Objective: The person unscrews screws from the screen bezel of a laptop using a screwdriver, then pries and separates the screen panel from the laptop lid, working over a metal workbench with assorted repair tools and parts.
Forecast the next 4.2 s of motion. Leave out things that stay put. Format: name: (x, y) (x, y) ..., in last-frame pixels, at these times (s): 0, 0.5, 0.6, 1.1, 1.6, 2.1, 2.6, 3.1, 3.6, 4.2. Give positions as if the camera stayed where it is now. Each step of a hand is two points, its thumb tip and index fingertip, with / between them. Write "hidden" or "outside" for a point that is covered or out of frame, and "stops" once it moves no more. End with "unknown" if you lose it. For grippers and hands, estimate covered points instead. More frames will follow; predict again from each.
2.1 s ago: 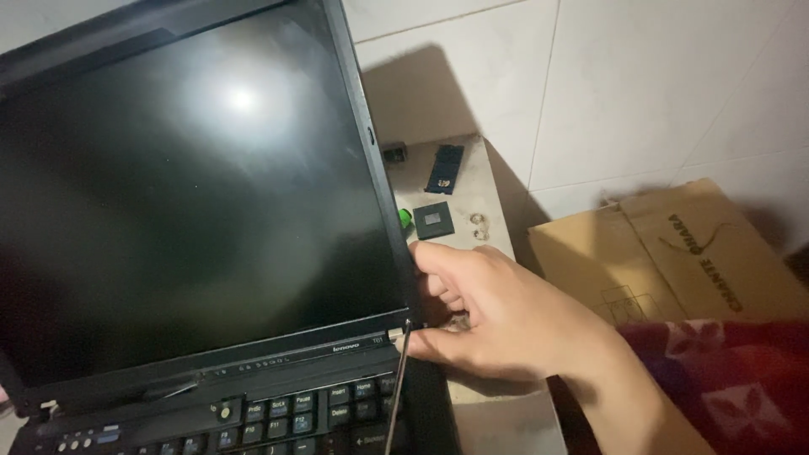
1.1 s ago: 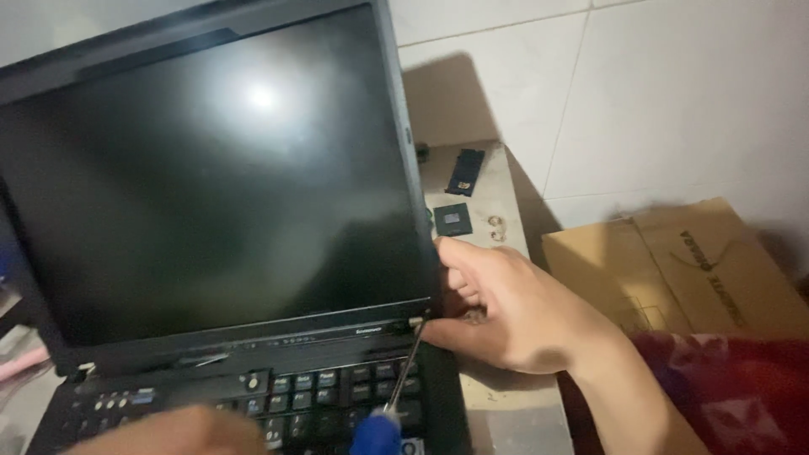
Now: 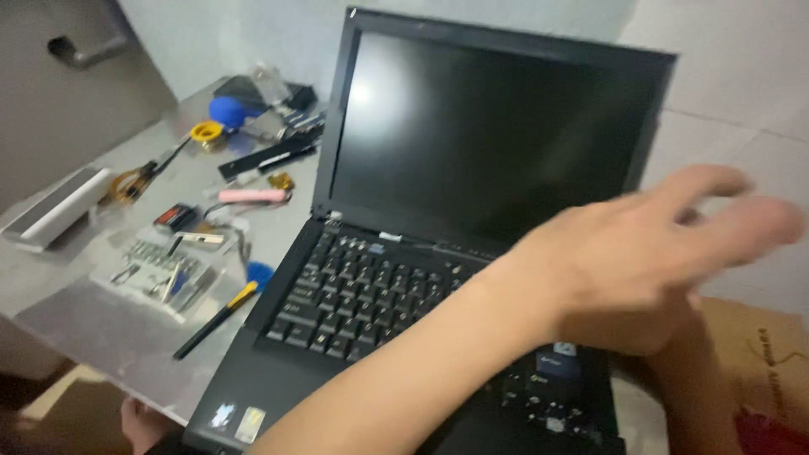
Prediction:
black Lenovo laptop: (449, 246) (449, 258) (450, 256) (390, 254) (417, 241) (469, 224) (475, 219) (480, 215) (482, 214) (489, 216)
blue and grey screwdriver: hidden hidden hidden (560, 179) (624, 230) (642, 255) (661, 282) (646, 301) (654, 313) (665, 334)
left hand: (707, 282)/(734, 234) (680, 284)/(740, 255) (674, 296)/(748, 255) (639, 281)/(655, 232) (654, 254)/(650, 190) (693, 287)/(692, 255) (695, 312)/(693, 300) (659, 309)/(648, 267) (678, 342)/(681, 275) (666, 356)/(678, 286)
right hand: (671, 257)/(704, 266) (654, 268)/(719, 221) (629, 249)/(688, 216) (593, 284)/(600, 279) (614, 269)/(625, 271) (630, 303)/(644, 251) (618, 292)/(624, 290) (622, 290)/(620, 279) stops

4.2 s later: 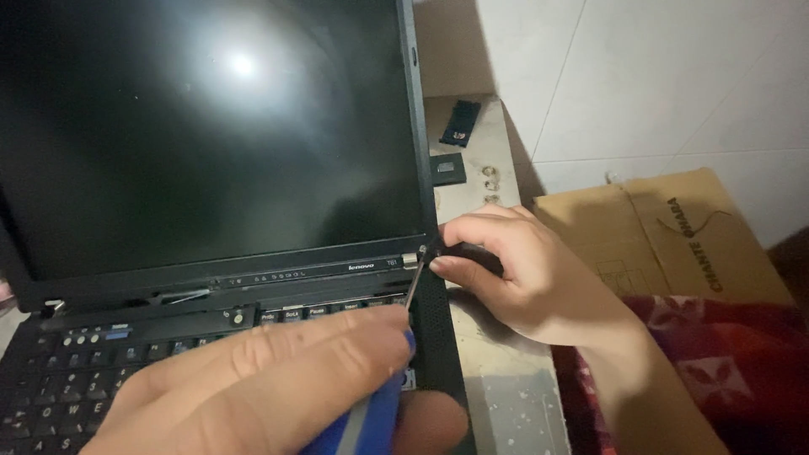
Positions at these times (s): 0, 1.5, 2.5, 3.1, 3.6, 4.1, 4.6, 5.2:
black Lenovo laptop: (221, 240) (230, 231) (228, 230) (220, 233) (220, 230) (221, 247) (223, 239) (224, 211)
blue and grey screwdriver: (373, 411) (386, 415) (409, 438) (376, 402) (349, 406) (327, 371) (305, 326) (111, 343)
left hand: (397, 436)/(381, 315) (406, 431)/(399, 341) (393, 409)/(426, 337) (419, 416)/(411, 341) (400, 440)/(432, 321) (334, 412)/(306, 341) (268, 328)/(295, 247) (318, 319)/(79, 259)
right hand: (437, 269)/(444, 255) (440, 267)/(446, 253) (439, 269)/(445, 252) (434, 266)/(440, 246) (429, 265)/(434, 256) stops

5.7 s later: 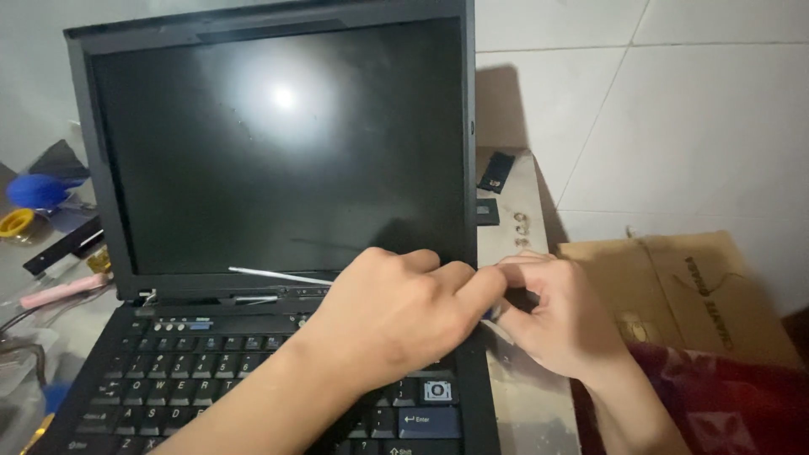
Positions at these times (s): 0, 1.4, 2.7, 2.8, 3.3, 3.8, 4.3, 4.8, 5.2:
black Lenovo laptop: (291, 265) (295, 258) (295, 239) (295, 250) (297, 271) (295, 292) (289, 318) stops
blue and grey screwdriver: (322, 281) (351, 286) (430, 294) (441, 318) (471, 348) (388, 413) (377, 407) (388, 401) (386, 423)
left hand: (464, 309)/(483, 276) (481, 299)/(463, 289) (407, 308)/(426, 277) (435, 332)/(456, 306) (451, 320)/(447, 307) (388, 381)/(378, 369) (391, 375)/(369, 366) (382, 365)/(373, 357) (380, 384)/(370, 376)
right hand: (485, 301)/(487, 289) (485, 298)/(495, 285) (485, 296)/(490, 282) (486, 298)/(487, 282) (497, 298)/(491, 277) (490, 294)/(506, 311) outside outside outside

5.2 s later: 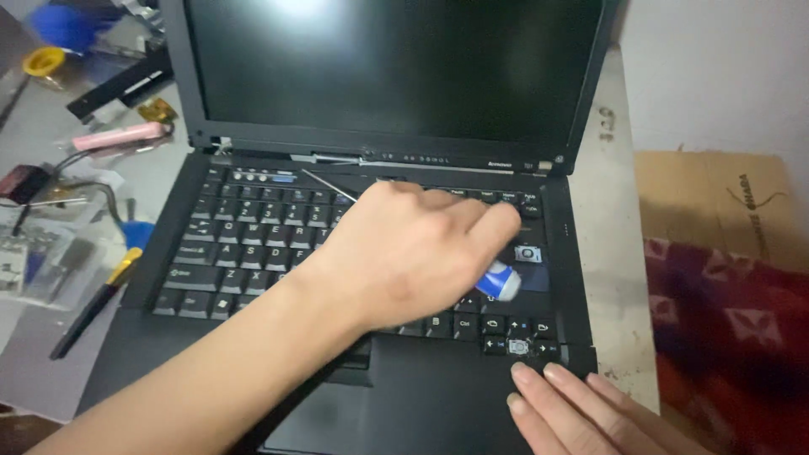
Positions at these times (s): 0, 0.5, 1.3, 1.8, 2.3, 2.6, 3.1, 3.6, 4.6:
black Lenovo laptop: (373, 174) (373, 174) (373, 174) (373, 174) (373, 174) (373, 174) (273, 197) (299, 266) (314, 177)
blue and grey screwdriver: (490, 278) (453, 401) outside outside (18, 162) (60, 160) (118, 158) stops
left hand: (484, 241)/(477, 231) (442, 360)/(437, 347) (6, 334)/outside outside (56, 213)/(4, 142) (110, 195)/(117, 161) outside outside outside
right hand: (537, 446)/(521, 404) outside/(523, 421) (442, 362)/(428, 341) (283, 246)/(296, 237) outside outside outside outside unknown

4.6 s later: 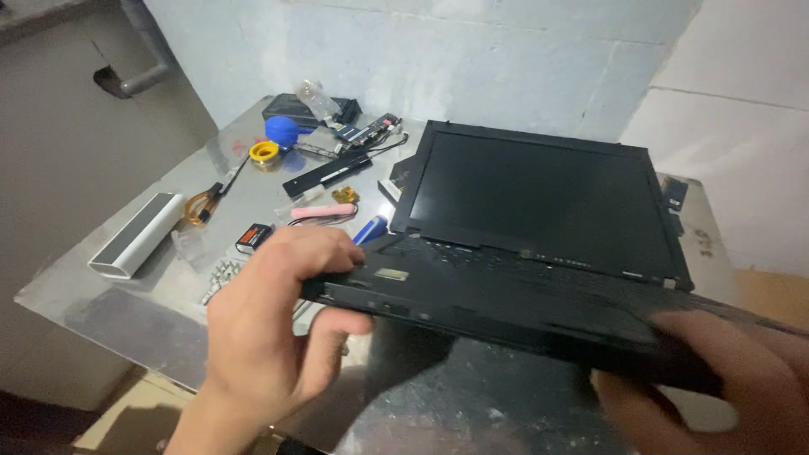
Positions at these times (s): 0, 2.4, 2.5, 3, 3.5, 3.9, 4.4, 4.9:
black Lenovo laptop: (518, 265) (662, 206) (648, 204) (654, 178) (685, 165) (654, 176) (634, 180) (465, 150)
left hand: (380, 310)/(337, 258) (744, 126)/(643, 110) (727, 126)/(637, 107) (637, 106)/(585, 88) (605, 108)/(565, 101) (689, 72)/(685, 44) (686, 56)/(670, 40) (755, 58)/(736, 48)

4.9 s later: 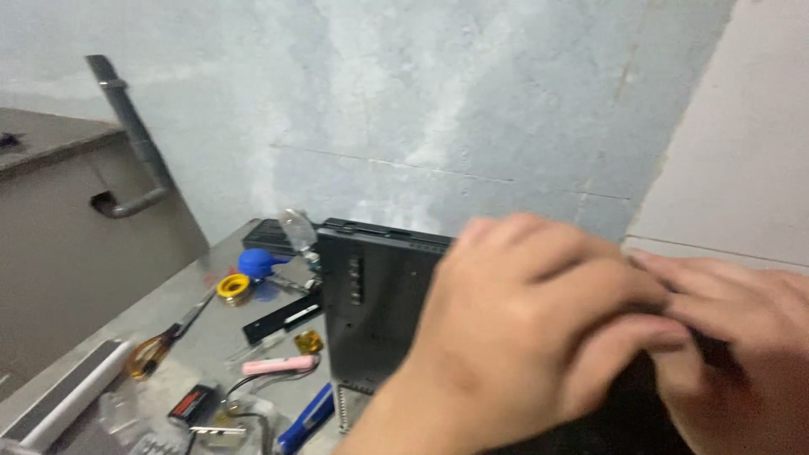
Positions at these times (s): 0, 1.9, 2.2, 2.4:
black Lenovo laptop: (404, 322) (435, 325) (439, 335) (388, 357)
left hand: (655, 318)/(634, 303) (353, 267)/(334, 252) (356, 274)/(341, 262) (349, 280)/(337, 267)

